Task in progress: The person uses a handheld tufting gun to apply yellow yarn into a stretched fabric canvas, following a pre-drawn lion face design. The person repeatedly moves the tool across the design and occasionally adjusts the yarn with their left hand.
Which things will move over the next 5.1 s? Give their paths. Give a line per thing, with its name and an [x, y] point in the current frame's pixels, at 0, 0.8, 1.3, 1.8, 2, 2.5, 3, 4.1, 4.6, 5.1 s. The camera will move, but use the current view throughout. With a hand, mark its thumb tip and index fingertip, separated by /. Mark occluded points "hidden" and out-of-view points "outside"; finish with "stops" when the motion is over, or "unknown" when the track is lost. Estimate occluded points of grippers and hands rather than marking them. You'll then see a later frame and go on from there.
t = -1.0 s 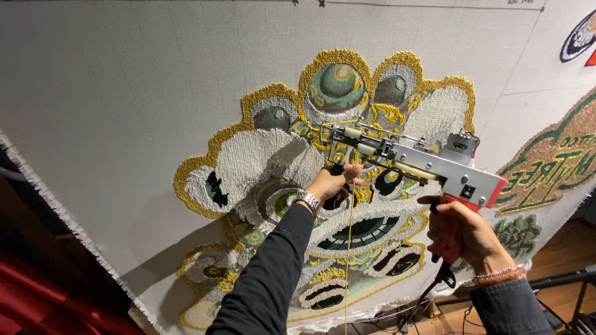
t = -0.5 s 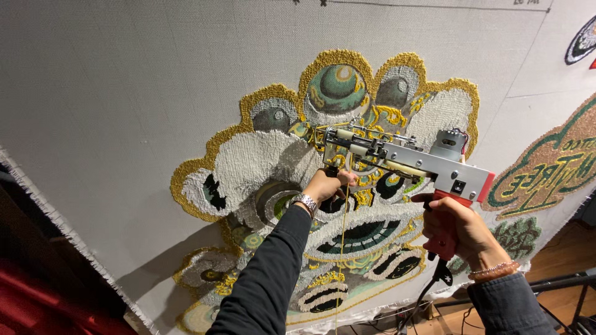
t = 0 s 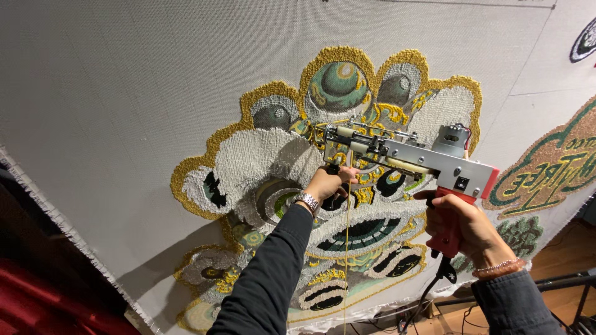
silver and red tufting gun: [425, 162] [399, 152] [390, 149] [397, 151] [398, 152] [392, 154] [407, 162] [437, 209] stops
left hand: [353, 170]/[356, 173] [342, 162]/[340, 167] [330, 151]/[329, 153] [331, 149]/[327, 157] [332, 151]/[328, 154] [330, 151]/[327, 150] [348, 163]/[343, 157] [310, 125]/[306, 119] [301, 121]/[301, 122] [311, 149]/[299, 122]
right hand: [436, 199]/[433, 205] [405, 187]/[395, 183] [394, 186]/[387, 187] [401, 185]/[395, 193] [400, 185]/[396, 194] [394, 187]/[390, 195] [419, 204]/[402, 201] [447, 256]/[446, 266] [440, 257]/[444, 269] [442, 258]/[444, 266]

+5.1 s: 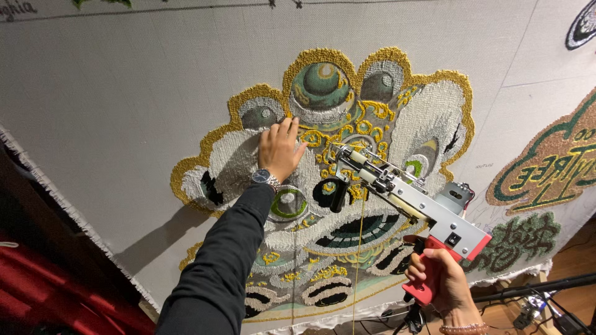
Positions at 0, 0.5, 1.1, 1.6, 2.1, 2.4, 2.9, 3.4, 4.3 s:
silver and red tufting gun: [424, 207] [427, 196] [426, 180] [426, 174] [426, 172] [426, 173] [425, 170] [423, 166] [387, 139]
left hand: [305, 145]/[294, 120] [329, 174]/[316, 152] [358, 185]/[356, 184] [358, 190]/[351, 192] [356, 182]/[354, 184] [355, 184]/[354, 187] [356, 184]/[354, 187] [358, 180]/[355, 184] [336, 155]/[327, 160]
right hand: [429, 251]/[430, 258] [436, 242]/[416, 233] [438, 225]/[415, 217] [436, 214]/[416, 211] [434, 213]/[416, 209] [435, 216]/[413, 210] [433, 212]/[410, 206] [431, 206]/[409, 201] [395, 170]/[403, 138]

